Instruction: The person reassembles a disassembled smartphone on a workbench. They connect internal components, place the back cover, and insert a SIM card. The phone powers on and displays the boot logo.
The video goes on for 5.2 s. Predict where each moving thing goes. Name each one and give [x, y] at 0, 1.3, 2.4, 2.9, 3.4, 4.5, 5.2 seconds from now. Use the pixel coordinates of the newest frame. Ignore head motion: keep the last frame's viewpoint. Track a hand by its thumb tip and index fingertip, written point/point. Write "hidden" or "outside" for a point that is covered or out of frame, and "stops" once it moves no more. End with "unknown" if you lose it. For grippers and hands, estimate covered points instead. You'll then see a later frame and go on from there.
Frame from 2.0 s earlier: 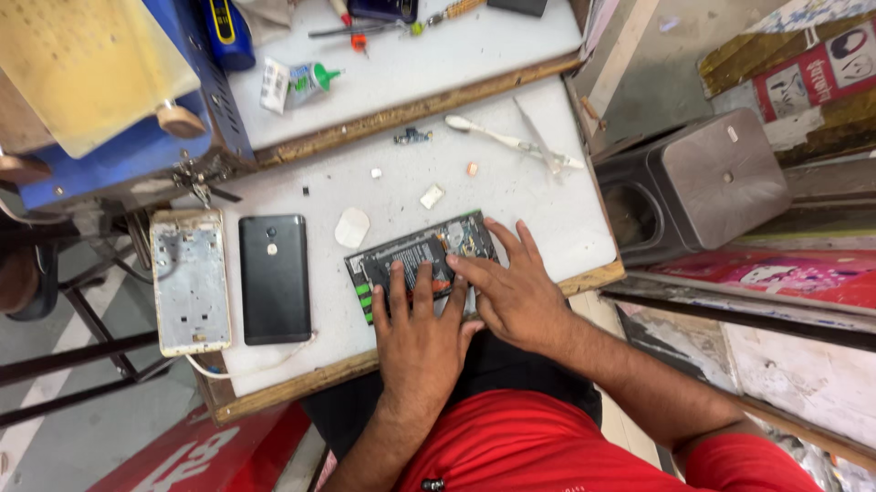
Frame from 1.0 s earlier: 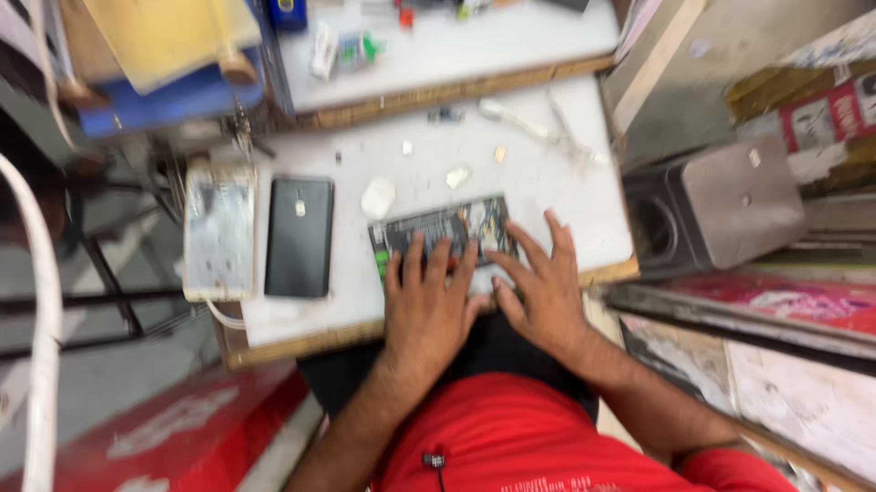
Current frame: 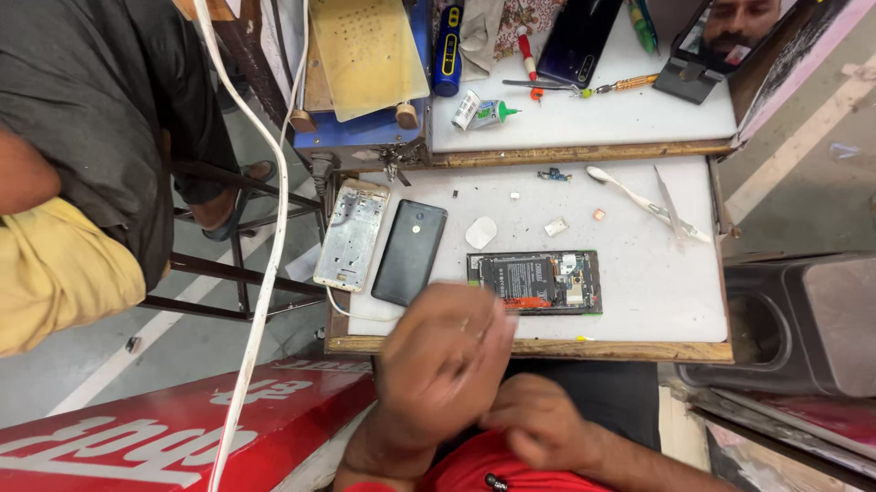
left hand: [501, 320]/[472, 347] [538, 300]/[551, 279] [559, 321]/[579, 296] [547, 325]/[567, 294] [535, 317]/[548, 295] [535, 319]/[545, 299] [513, 285]/[503, 267]
right hand: [506, 419]/[492, 415] [549, 404]/[531, 398] [576, 350]/[581, 322] [577, 351]/[578, 313] [563, 343]/[566, 304] [563, 345]/[566, 312] [560, 345]/[562, 315]

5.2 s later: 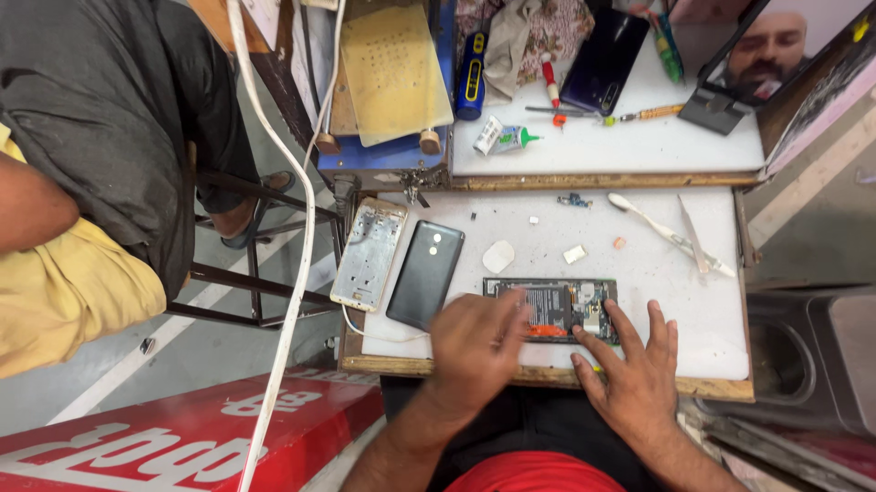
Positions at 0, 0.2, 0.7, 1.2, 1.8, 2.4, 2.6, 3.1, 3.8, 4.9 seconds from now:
left hand: [532, 305]/[522, 286] [420, 367]/[397, 349] [561, 332]/[579, 306] [569, 337]/[586, 312] [566, 337]/[585, 315] [624, 407]/[610, 402] outside outside [510, 340]/[511, 328] [496, 337]/[493, 325]
right hand: [575, 361]/[578, 330] [575, 358]/[578, 328] [584, 357]/[584, 327] [593, 363]/[599, 324] [595, 367]/[596, 336] [600, 369]/[601, 340] [599, 368]/[599, 343] [603, 360]/[604, 336] [586, 371]/[593, 335] [579, 380]/[590, 336]

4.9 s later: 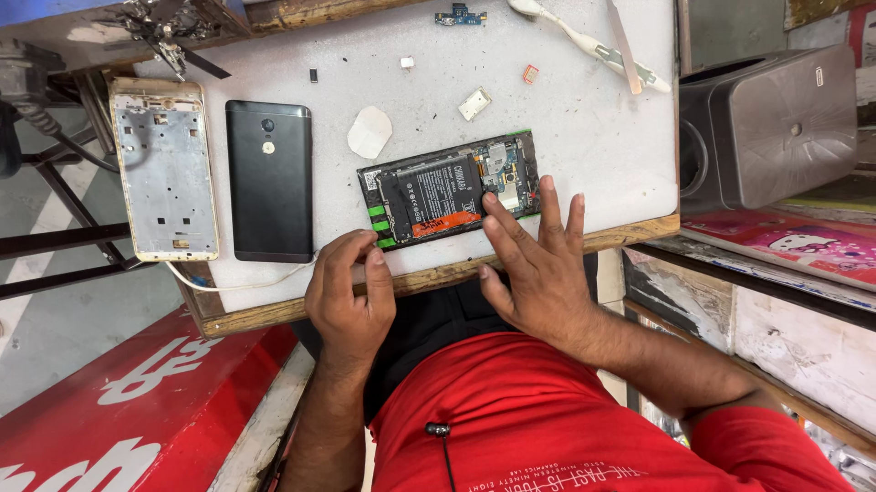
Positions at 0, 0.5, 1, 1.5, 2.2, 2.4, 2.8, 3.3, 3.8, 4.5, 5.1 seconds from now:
white rounded plastic pry card: [370, 131] [370, 131] [370, 131] [370, 131] [370, 131] [370, 131] [370, 131] [362, 32] stops
left hand: [374, 247]/[365, 235] [384, 248]/[377, 254] [370, 197]/[356, 171] [361, 81]/[357, 33] [392, 214]/[391, 195] [397, 207]/[394, 187] [403, 148]/[380, 118] [389, 85]/[396, 66] [428, 195]/[412, 161] [441, 247]/[429, 216] [441, 247]/[430, 215]
right hand: [483, 261]/[487, 217] [479, 265]/[482, 211] [474, 268]/[481, 214] [475, 268]/[484, 213] [514, 243]/[517, 191] [499, 249]/[498, 198] [495, 247]/[493, 197] [493, 247]/[492, 197] [496, 247]/[491, 199] [567, 264]/[563, 173] [543, 240]/[547, 154]

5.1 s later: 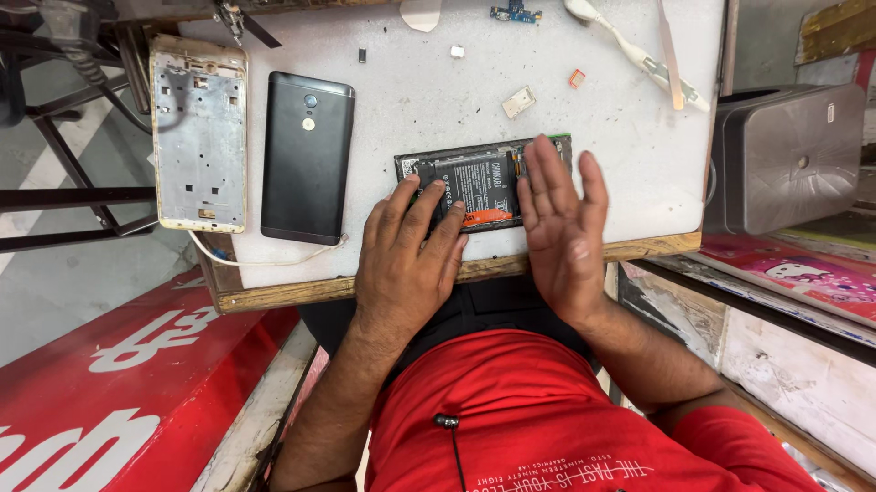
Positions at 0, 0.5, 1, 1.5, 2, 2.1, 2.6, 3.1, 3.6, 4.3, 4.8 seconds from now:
left hand: [466, 240]/[460, 208] [467, 240]/[459, 208] [469, 242]/[460, 208] [464, 237]/[459, 205] [486, 331]/[489, 296] [509, 339]/[513, 304] [503, 346]/[505, 311] [457, 274]/[453, 251] [447, 243]/[444, 213] stops
right hand: [579, 240]/[588, 157] [522, 248]/[531, 205] [508, 257]/[517, 208] [509, 243]/[520, 198] [508, 245]/[519, 198] [510, 243]/[522, 195] [513, 244]/[525, 198] [509, 243]/[527, 195] [513, 253]/[527, 202] [495, 282]/[499, 238] [441, 301]/[436, 241]

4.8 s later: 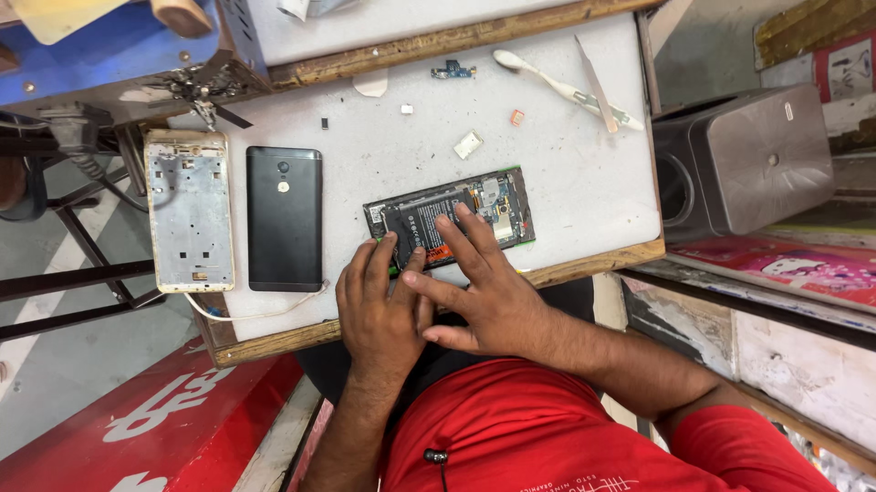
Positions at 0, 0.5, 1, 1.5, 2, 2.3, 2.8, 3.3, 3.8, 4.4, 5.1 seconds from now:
left hand: [427, 277]/[418, 250] [423, 274]/[408, 243] [423, 271]/[401, 240] [429, 271]/[400, 235] [427, 268]/[394, 235] [422, 265]/[387, 231] [422, 268]/[390, 233] [426, 272]/[411, 240] stops
right hand: [424, 334]/[408, 277] [498, 325]/[473, 328] [528, 206]/[529, 179] [506, 190]/[508, 164] [503, 192]/[503, 168] [482, 212]/[480, 188] [449, 269]/[442, 245] [470, 309]/[452, 287] [530, 267]/[529, 222] [479, 284]/[482, 224] [489, 269]/[497, 216]

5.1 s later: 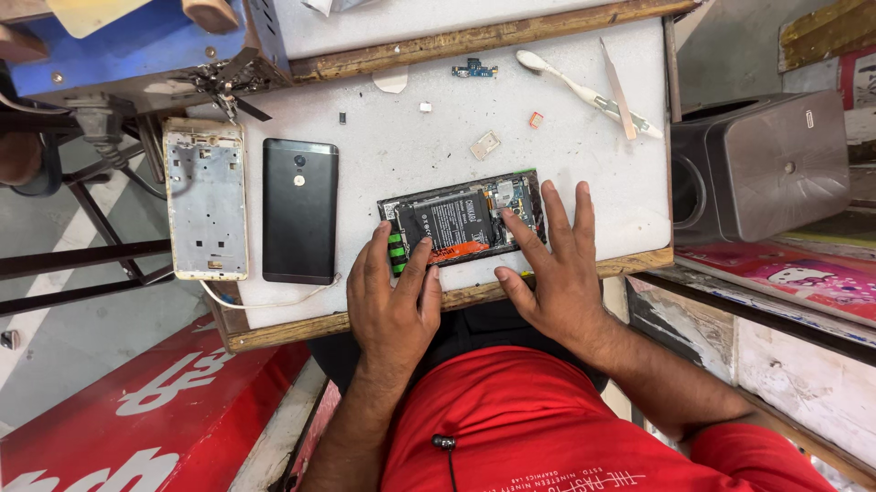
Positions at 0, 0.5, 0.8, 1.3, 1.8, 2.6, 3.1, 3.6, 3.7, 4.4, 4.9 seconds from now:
left hand: [437, 271]/[426, 240] [435, 269]/[423, 240] [438, 273]/[420, 236] [429, 274]/[410, 237] [426, 268]/[411, 239] [385, 277]/[374, 251] [255, 285]/[236, 264] [100, 335]/[80, 311] [87, 345]/[59, 319] outside outside
right hand: [496, 270]/[507, 218] [491, 274]/[503, 222] [498, 270]/[502, 224] [514, 263]/[513, 221] [505, 263]/[508, 221] [501, 262]/[500, 226] [492, 263]/[490, 224] [492, 262]/[495, 219] [493, 262]/[493, 223] [487, 260]/[483, 220] [483, 263]/[487, 219]

